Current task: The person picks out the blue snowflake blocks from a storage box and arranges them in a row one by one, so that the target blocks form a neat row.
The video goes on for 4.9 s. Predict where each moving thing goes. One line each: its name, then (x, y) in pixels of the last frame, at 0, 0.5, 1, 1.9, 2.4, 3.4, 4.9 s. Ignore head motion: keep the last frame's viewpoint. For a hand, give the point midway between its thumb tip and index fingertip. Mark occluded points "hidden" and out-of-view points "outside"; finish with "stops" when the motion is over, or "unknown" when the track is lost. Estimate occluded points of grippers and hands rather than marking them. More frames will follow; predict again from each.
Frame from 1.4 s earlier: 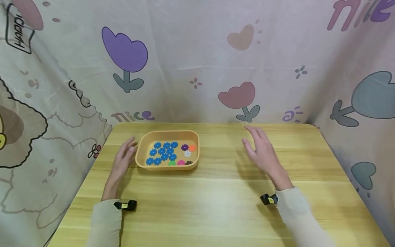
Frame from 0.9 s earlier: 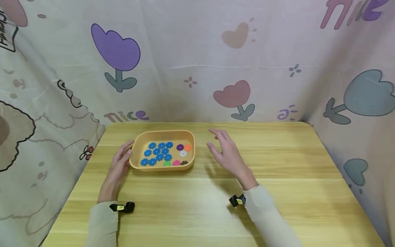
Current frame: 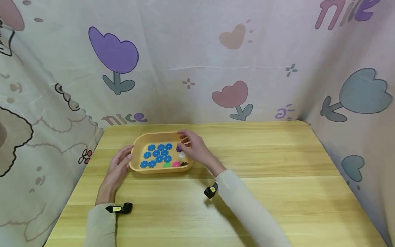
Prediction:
blue snowflake block: (169, 146) (169, 146) (168, 146) (169, 148) (169, 148) (177, 142) (207, 145)
right hand: (172, 139) (164, 142) (163, 146) (162, 151) (162, 149) (172, 141) (203, 147)

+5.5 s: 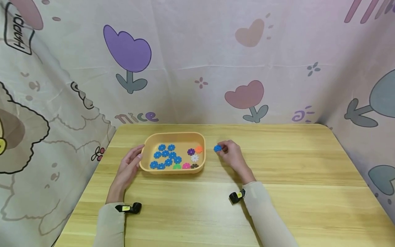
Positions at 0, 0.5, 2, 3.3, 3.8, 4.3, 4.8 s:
blue snowflake block: (178, 160) (178, 160) (178, 160) (177, 159) (176, 158) (177, 151) (185, 148)
right hand: (214, 150) (215, 149) (189, 143) (171, 160) (171, 159) (171, 150) (179, 149)

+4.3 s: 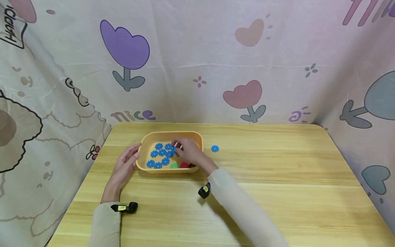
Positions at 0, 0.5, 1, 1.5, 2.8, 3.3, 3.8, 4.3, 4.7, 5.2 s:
blue snowflake block: (174, 150) (183, 147) (196, 142) (215, 139) (224, 147) stops
right hand: (168, 150) (177, 148) (192, 145) (212, 140) (221, 149) (221, 149) (220, 150) (220, 148) (216, 140) (197, 140)

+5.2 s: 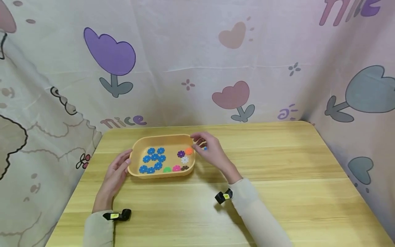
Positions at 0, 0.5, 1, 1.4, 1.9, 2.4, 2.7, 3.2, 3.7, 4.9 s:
blue snowflake block: (162, 158) (162, 158) (162, 158) (161, 158) (161, 159) (162, 156) (164, 153) (169, 149) (184, 145) (221, 139)
right hand: (188, 142) (166, 149) (156, 155) (154, 159) (155, 161) (156, 156) (157, 153) (162, 149) (177, 146) (216, 140)

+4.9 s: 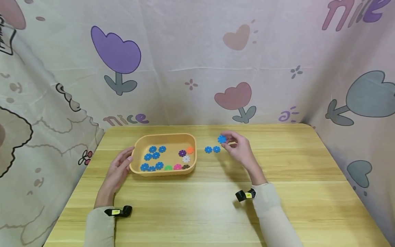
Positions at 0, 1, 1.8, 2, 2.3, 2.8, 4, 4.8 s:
blue snowflake block: (222, 139) (226, 147) (225, 148) (225, 148) (224, 148) hidden (224, 148) (224, 148)
right hand: (218, 140) (222, 148) (221, 149) (221, 150) (221, 149) (216, 145) (168, 146) (154, 150)

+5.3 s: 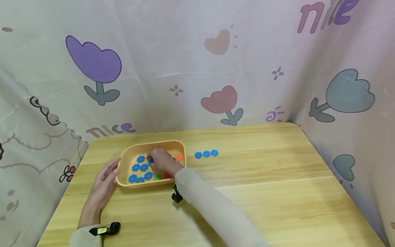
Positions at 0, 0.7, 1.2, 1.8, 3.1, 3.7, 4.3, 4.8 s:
blue snowflake block: (151, 160) (154, 158) (155, 154) (171, 151) (221, 146) (225, 151) stops
right hand: (143, 163) (145, 163) (145, 159) (163, 153) (216, 147) (220, 152) stops

